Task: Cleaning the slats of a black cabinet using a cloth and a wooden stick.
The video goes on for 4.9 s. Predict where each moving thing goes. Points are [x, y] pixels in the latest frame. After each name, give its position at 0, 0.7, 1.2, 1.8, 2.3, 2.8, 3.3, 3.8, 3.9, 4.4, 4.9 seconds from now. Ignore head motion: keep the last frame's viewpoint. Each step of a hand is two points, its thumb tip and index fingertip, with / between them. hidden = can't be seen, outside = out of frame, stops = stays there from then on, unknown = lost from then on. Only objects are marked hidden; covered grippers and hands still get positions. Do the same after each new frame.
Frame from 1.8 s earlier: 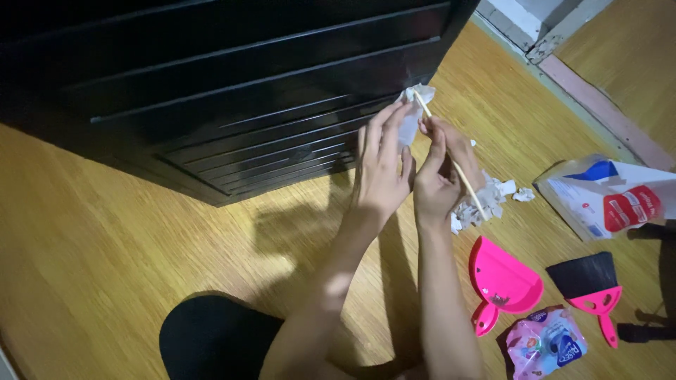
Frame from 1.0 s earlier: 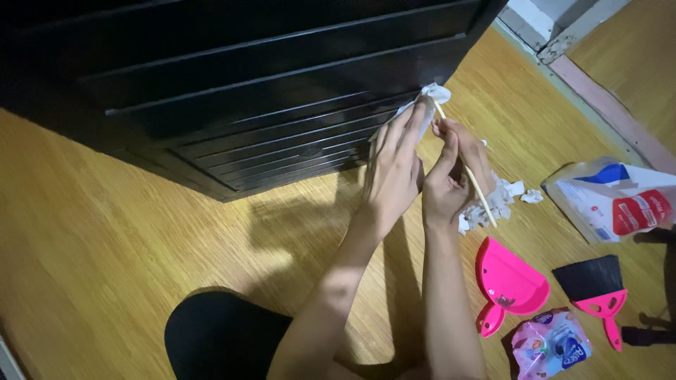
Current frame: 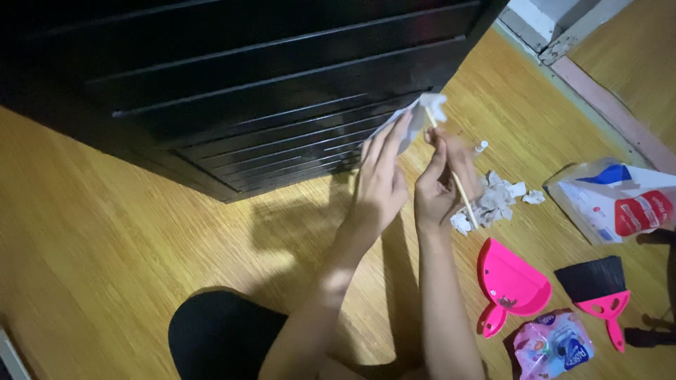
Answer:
white cleaning cloth: [416, 116] [388, 144] [387, 148] [390, 141] [379, 154] [410, 118] [402, 121] [403, 121] [397, 128] [394, 128] [391, 136]
thin wooden stick: [452, 169] [432, 176] [431, 181] [436, 179] [419, 183] [469, 164] [466, 160] [465, 160] [460, 163] [450, 166] [452, 168]
left hand: [392, 167]/[405, 112] [330, 200]/[335, 186] [336, 203]/[339, 184] stops
right hand: [445, 141]/[439, 131] [425, 155]/[419, 149] [423, 160]/[417, 153] [427, 154]/[421, 146] [410, 163]/[405, 157] [458, 134]/[453, 121] [461, 139]/[450, 126] [460, 138]/[449, 127] [453, 142]/[444, 132] [442, 147]/[435, 136] [447, 149]/[436, 140]

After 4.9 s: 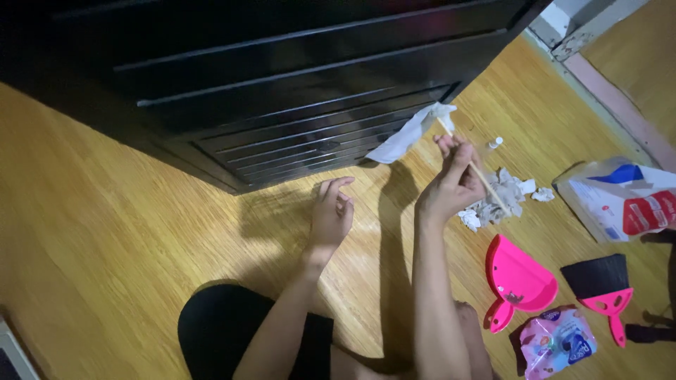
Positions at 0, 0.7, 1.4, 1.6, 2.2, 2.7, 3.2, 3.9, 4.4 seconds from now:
white cleaning cloth: [411, 133] [411, 136] [395, 151] [409, 139] [394, 156] [391, 159] [389, 161] stops
thin wooden stick: [473, 167] [473, 168] [453, 178] [463, 170] [445, 179] [439, 180] stops
right hand: [470, 147]/[457, 137] [467, 147]/[455, 139] [445, 158]/[434, 152] [459, 153]/[447, 144] [441, 163]/[427, 158] [430, 164]/[419, 161] [426, 168]/[412, 167] stops

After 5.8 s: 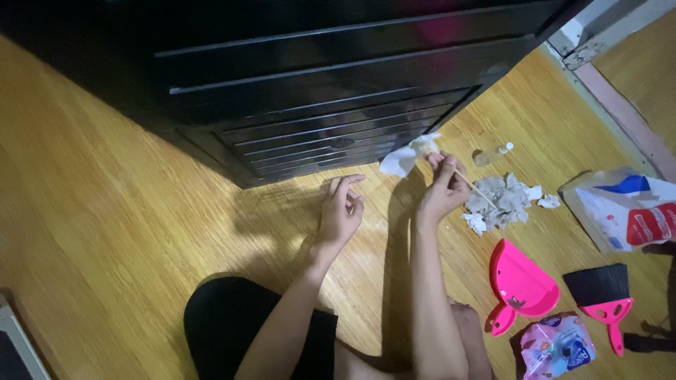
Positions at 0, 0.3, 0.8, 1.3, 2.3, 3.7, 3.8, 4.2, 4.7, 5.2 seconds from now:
white cleaning cloth: [407, 155] [420, 146] [456, 116] [421, 147] [412, 157] [272, 152] [284, 148] [323, 150] [350, 197] [338, 183]
thin wooden stick: [461, 175] [470, 176] [517, 164] [474, 174] [467, 173] [364, 165] [377, 161] [411, 172] [425, 211] [442, 206]
left hand: [363, 199]/[363, 177] [362, 198]/[364, 178] [362, 199]/[364, 180] [363, 199]/[364, 179] [364, 201]/[365, 180] [257, 184]/[227, 168] [284, 186]/[242, 161] [324, 175]/[290, 150] [341, 202]/[342, 178] [338, 183]/[333, 167]
right hand: [454, 158]/[442, 154] [463, 156]/[451, 150] [509, 133]/[496, 120] [464, 153]/[454, 148] [455, 155]/[443, 154] [334, 144]/[323, 139] [354, 140]/[341, 132] [389, 154]/[374, 148] [401, 197]/[390, 191] [429, 195]/[420, 193]

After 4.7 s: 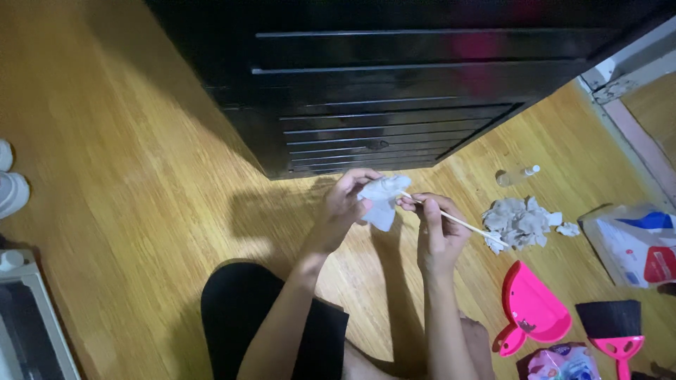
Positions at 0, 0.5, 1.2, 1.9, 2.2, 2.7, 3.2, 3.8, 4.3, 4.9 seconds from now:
white cleaning cloth: [381, 198] [370, 184] [369, 198] [380, 197] [378, 196] [440, 178] [435, 164] [431, 170] [433, 170] [412, 176]
thin wooden stick: [455, 220] [471, 217] [434, 210] [428, 212] [427, 214] [470, 233] [471, 241] stops
left hand: [373, 202]/[377, 178] [370, 184]/[366, 168] [364, 185]/[367, 178] [379, 195]/[385, 184] [376, 193]/[377, 182] [434, 179]/[438, 170] [428, 161]/[429, 154] [428, 164]/[424, 160] [430, 164]/[423, 163] [402, 168]/[398, 171]
right hand: [432, 203]/[421, 196] [459, 205]/[449, 202] [427, 203]/[421, 204] [414, 204]/[409, 201] [412, 206]/[408, 204] [464, 223]/[459, 220] [464, 232]/[460, 229] stops

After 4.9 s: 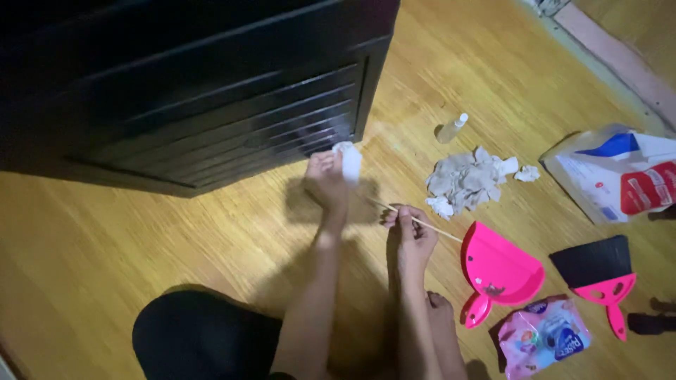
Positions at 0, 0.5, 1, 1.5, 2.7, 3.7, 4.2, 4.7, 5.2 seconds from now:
white cleaning cloth: [349, 158] [350, 154] [368, 138] [354, 143] [347, 158] [335, 161] [308, 175] [238, 196] [233, 194]
thin wooden stick: [415, 220] [423, 214] [419, 214] [400, 181] [377, 176] [375, 174] [339, 189] [262, 212] [266, 206]
left hand: [336, 152]/[333, 156] [342, 148]/[338, 148] [364, 143]/[358, 146] [347, 137]/[341, 143] [301, 195]/[298, 186] [292, 188]/[284, 178] [288, 208]/[283, 203] [244, 211]/[231, 212] [240, 208]/[224, 198]
right hand: [405, 209]/[398, 207] [414, 203]/[409, 204] [411, 205]/[406, 205] [388, 170]/[383, 165] [368, 161]/[362, 155] [367, 165]/[360, 159] [332, 177]/[325, 169] [249, 202]/[240, 202] [258, 196]/[247, 191]

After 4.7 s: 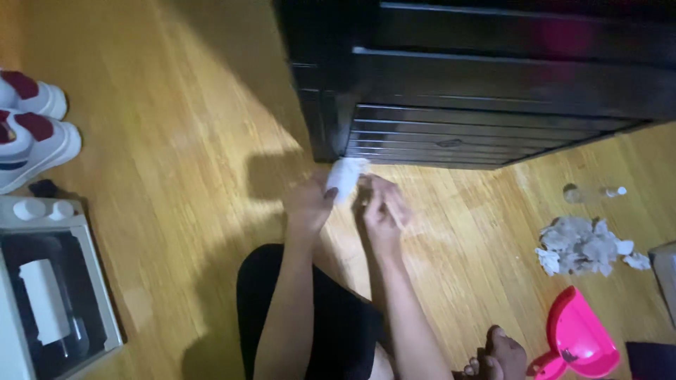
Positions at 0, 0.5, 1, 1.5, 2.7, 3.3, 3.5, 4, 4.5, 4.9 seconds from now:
white cleaning cloth: [346, 175] [345, 173] [348, 173] [469, 176] [404, 172] [478, 147] [468, 151] [467, 152] [467, 153] [478, 146]
thin wooden stick: [384, 201] [386, 196] [388, 196] [520, 200] [442, 198] [504, 199] [501, 196] [508, 203] [516, 198] [517, 201]
left hand: [335, 191]/[319, 186] [339, 187]/[325, 172] [342, 188]/[333, 174] [352, 187]/[343, 175] [409, 188]/[403, 172] [473, 181]/[472, 151] [461, 183]/[454, 152] [435, 198]/[436, 185] [443, 190]/[444, 177] [443, 158]/[465, 147]
right hand: [373, 187]/[366, 184] [380, 183]/[373, 175] [380, 181]/[372, 177] [511, 187]/[504, 181] [434, 187]/[431, 181] [499, 185]/[496, 175] [493, 179]/[490, 171] [500, 180]/[492, 174] [510, 179]/[506, 170] [507, 184]/[504, 175]

